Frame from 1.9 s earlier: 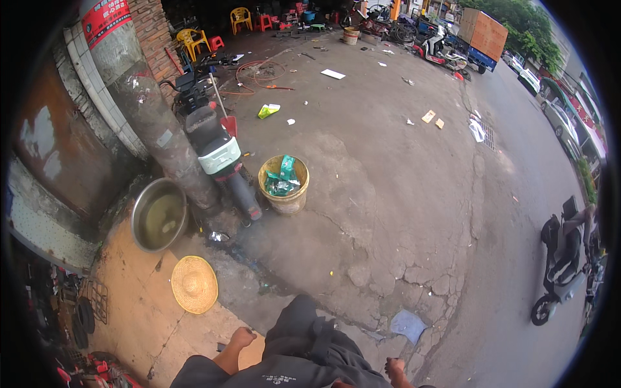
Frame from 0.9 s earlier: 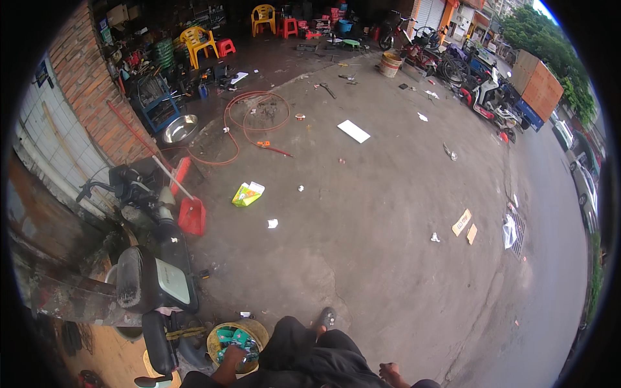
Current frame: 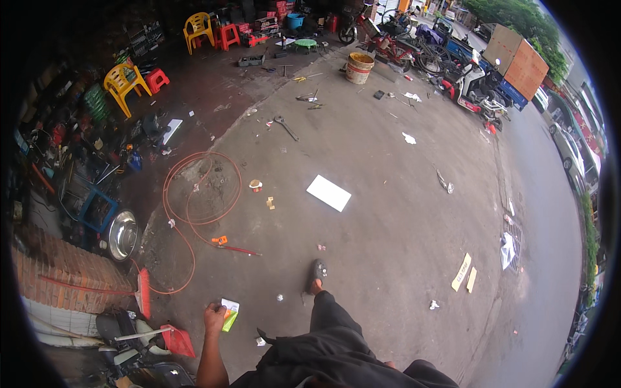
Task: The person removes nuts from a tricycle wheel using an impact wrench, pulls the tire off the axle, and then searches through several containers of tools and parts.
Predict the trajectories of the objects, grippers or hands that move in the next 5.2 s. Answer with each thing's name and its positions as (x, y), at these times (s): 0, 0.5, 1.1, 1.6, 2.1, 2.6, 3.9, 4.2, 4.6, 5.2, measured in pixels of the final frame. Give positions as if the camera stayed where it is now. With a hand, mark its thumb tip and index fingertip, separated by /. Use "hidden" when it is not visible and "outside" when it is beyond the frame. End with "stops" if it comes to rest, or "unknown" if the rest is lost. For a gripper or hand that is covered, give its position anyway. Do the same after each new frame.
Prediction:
left hand: (224, 309)/(222, 308) (238, 298)/(236, 301) (191, 161)/(190, 163) (203, 148)/(202, 156) (193, 130)/(193, 139) (157, 113)/(157, 118) (142, 92)/(142, 95) (151, 81)/(153, 84) (152, 86)/(153, 88) (119, 128)/(119, 130)
right hand: (374, 363)/(374, 367) (335, 136)/(337, 139) (318, 173)/(321, 176) (281, 88)/(282, 87) (222, 78)/(224, 78) (216, 66)/(219, 68) (176, 59)/(177, 59) (150, 63)/(149, 64) (122, 86)/(122, 87) (120, 122)/(119, 124)

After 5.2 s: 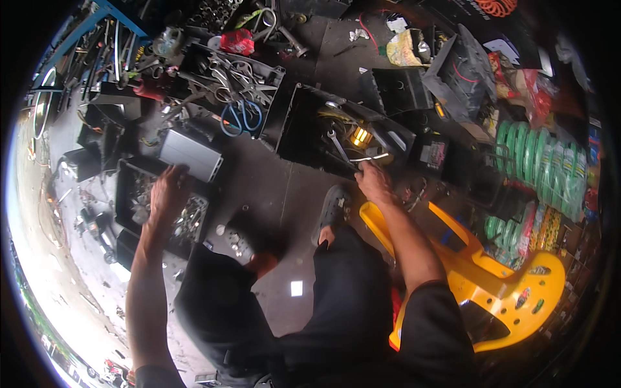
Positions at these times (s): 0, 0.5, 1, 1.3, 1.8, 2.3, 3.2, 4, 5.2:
long silver ring wrench: hidden hidden hidden hidden hidden hidden (377, 129) (349, 122) (243, 92)
black-handled scissors: hidden hidden hidden hidden (331, 131) (361, 128) (339, 149) stops
left hand: (191, 179)/(188, 170) (246, 148)/(248, 137) (243, 152)/(242, 141) (240, 151)/(240, 140) (246, 149)/(248, 138) (236, 146)/(237, 137) (241, 154)/(240, 145) (276, 139)/(280, 131) (235, 132)/(236, 134)
right hand: (356, 176)/(363, 168) (341, 162)/(349, 153) (336, 131)/(342, 122) (335, 136)/(340, 124) (340, 138)/(341, 126) (371, 140)/(368, 126) (394, 121)/(397, 120) (403, 109)/(401, 108) (348, 131)/(352, 123)

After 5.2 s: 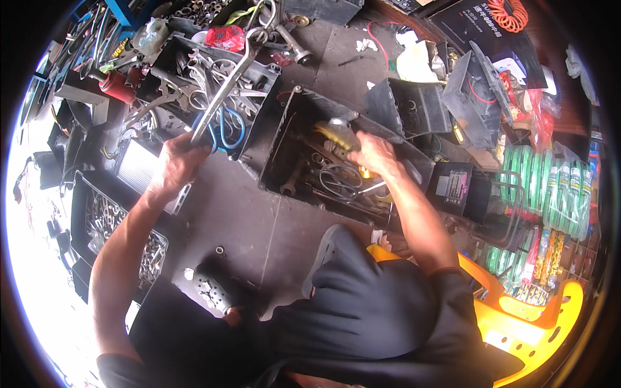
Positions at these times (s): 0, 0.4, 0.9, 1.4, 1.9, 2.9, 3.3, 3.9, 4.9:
long silver ring wrench: (223, 92) (208, 96) (170, 83) (183, 85) (182, 93) (236, 144) (238, 151) hidden (165, 258)
blue-handled scissors: (217, 111) (217, 111) (217, 111) (217, 111) (217, 111) (217, 111) (217, 111) (217, 111) (253, 100)
straight steel locking pliers: hidden hidden hidden (340, 160) (344, 147) (345, 171) (351, 163) stops
black-handled scissors: (342, 182) (326, 192) (342, 185) (342, 185) (342, 185) (342, 185) (342, 185) hidden hidden
left hand: (206, 147)/(207, 151) (194, 148)/(196, 150) (175, 134)/(180, 134) (184, 141)/(186, 143) (180, 147)/(183, 146) (198, 178)/(197, 175) (199, 176)/(198, 174) (279, 185)/(290, 174) (170, 212)/(161, 217)
right hand: (352, 159)/(357, 150) (350, 184)/(356, 161) (353, 174)/(357, 150) (351, 177)/(354, 141) (367, 165)/(354, 149) (377, 202)/(373, 191) (385, 161)/(391, 153) (400, 112)/(398, 102) (234, 83)/(246, 78)

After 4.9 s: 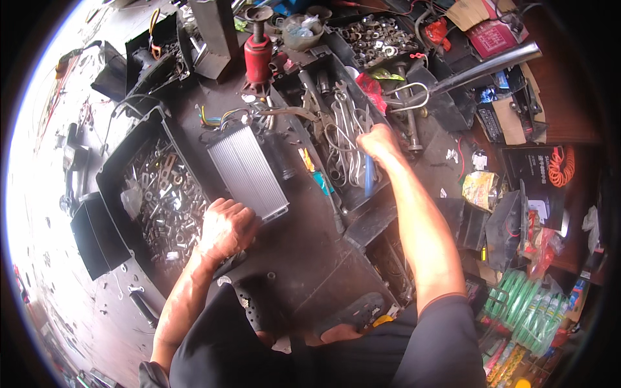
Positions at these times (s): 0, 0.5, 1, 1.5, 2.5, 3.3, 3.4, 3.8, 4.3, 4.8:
blue-handled scissors: (369, 163) (381, 149) (393, 136) (402, 165) (415, 183) (352, 183) stops
locking pliers with long curved handle: (303, 113) (303, 113) (303, 113) (303, 113) (303, 113) (284, 126) (284, 124) (333, 121) (360, 124) (355, 133)
black bin of wrenches: (335, 131) (335, 131) (335, 131) (335, 131) (335, 131) (319, 146) (319, 146) (325, 150) stops
silver combination wrench: hidden hidden hidden (375, 138) (390, 164) hidden hidden hidden hidden hidden
left hand: (254, 223)/(244, 224) (255, 220)/(245, 225) (256, 219)/(247, 222) (255, 217)/(247, 218) (333, 219)/(332, 214) (306, 243)/(308, 237) (307, 242)/(308, 237) (305, 241)/(311, 233) (306, 245)/(313, 233) (304, 245)/(309, 237)
right hand: (362, 139)/(370, 139) (336, 152)/(358, 110) (347, 144)/(356, 105) (375, 126)/(376, 120) (390, 147)/(390, 147) (294, 146)/(315, 111) (295, 145)/(316, 109) (325, 139)/(332, 120) (352, 141)/(360, 119) (303, 157)/(310, 132)

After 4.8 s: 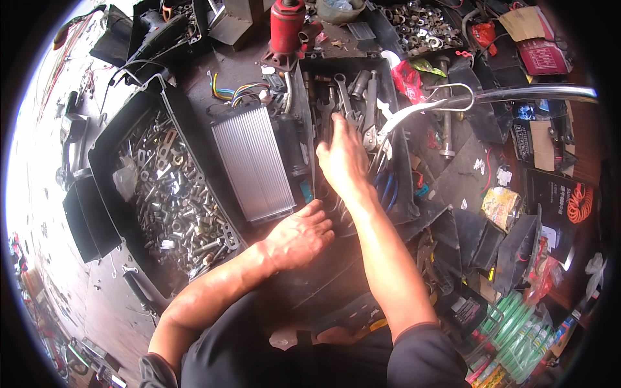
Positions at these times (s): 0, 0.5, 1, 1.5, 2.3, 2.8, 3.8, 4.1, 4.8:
black bin of nuts and bolts: (165, 192) (165, 192) (165, 192) (145, 205) (129, 265) (130, 265) (125, 271) stops
ribbed silver controller box: (252, 164) (252, 164) (252, 164) (252, 164) (252, 164) (255, 155) (163, 204) stops
left hand: (315, 246)/(321, 237) (317, 242)/(319, 238) (317, 255)/(321, 244) (212, 283)/(206, 277) (123, 316)/(122, 309) (144, 312)/(133, 317) (140, 320)/(139, 317) (139, 319)/(137, 315) (136, 315)/(134, 312)
right hand: (327, 146)/(338, 118) (325, 163)/(323, 139) (328, 172)/(335, 161) (220, 232)/(223, 195) (199, 254)/(195, 225) (239, 199)/(265, 154) (239, 198)/(241, 167) (272, 185)/(288, 155) (302, 182)/(316, 168)

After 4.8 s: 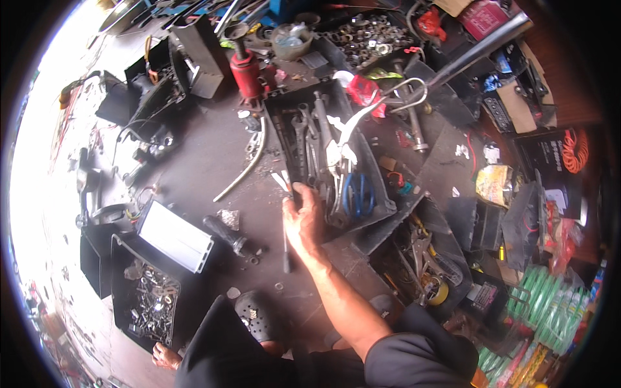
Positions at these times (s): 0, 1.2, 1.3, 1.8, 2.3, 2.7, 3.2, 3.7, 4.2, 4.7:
left hand: (159, 345)/(158, 342) (156, 320)/(154, 317) (155, 321)/(153, 318) (153, 330)/(151, 327) (158, 345)/(157, 342) (161, 348)/(159, 345) (160, 349)/(158, 346) (162, 345)/(162, 345) (158, 347)/(153, 345) (144, 335)/(141, 331)
right hand: (286, 201)/(295, 187) (279, 202)/(292, 186) (280, 201)/(292, 186) (280, 202)/(292, 187) (283, 201)/(294, 186) (285, 202)/(294, 186) (287, 200)/(296, 184) (296, 195)/(300, 181) (359, 100)/(363, 92) (427, 192)/(426, 180)

